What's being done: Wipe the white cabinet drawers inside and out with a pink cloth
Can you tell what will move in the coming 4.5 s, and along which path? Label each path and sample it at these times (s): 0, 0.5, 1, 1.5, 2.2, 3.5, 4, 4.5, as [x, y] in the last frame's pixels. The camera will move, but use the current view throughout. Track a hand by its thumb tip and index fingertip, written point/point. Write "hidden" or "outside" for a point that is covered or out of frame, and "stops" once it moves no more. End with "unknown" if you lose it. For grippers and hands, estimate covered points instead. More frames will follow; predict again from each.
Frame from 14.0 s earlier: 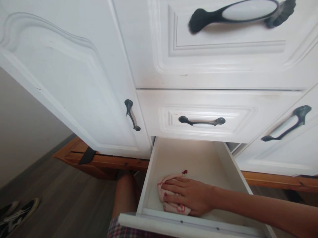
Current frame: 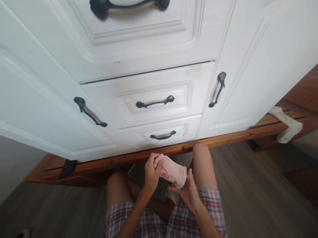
pink patterned cloth: [171, 171] [167, 175] [175, 175] [168, 174] [166, 194] [128, 135] [180, 140] [191, 142]
left hand: [161, 159]/[161, 159] [155, 166]/[151, 160] [165, 165]/[167, 169] [158, 164]/[156, 173] [162, 171]/[166, 171] unknown
right hand: [186, 170]/[174, 169] [176, 172]/[180, 177] [180, 178]/[180, 170] [179, 170]/[179, 171] [165, 183]/[163, 181] [137, 137]/[137, 139] [176, 138]/[182, 137] [194, 137]/[202, 134]

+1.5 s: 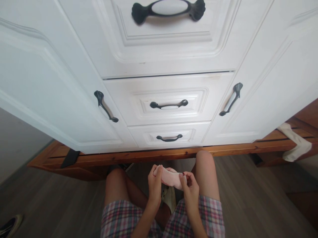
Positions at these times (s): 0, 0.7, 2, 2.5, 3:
pink patterned cloth: [170, 178] [168, 198] [135, 134] [185, 145] [196, 148]
left hand: [161, 166]/[159, 175] [165, 174]/[169, 175] unknown
right hand: [182, 176]/[181, 176] [167, 187]/[165, 185] [143, 136]/[143, 138] [181, 143]/[187, 142] [200, 144]/[208, 142]

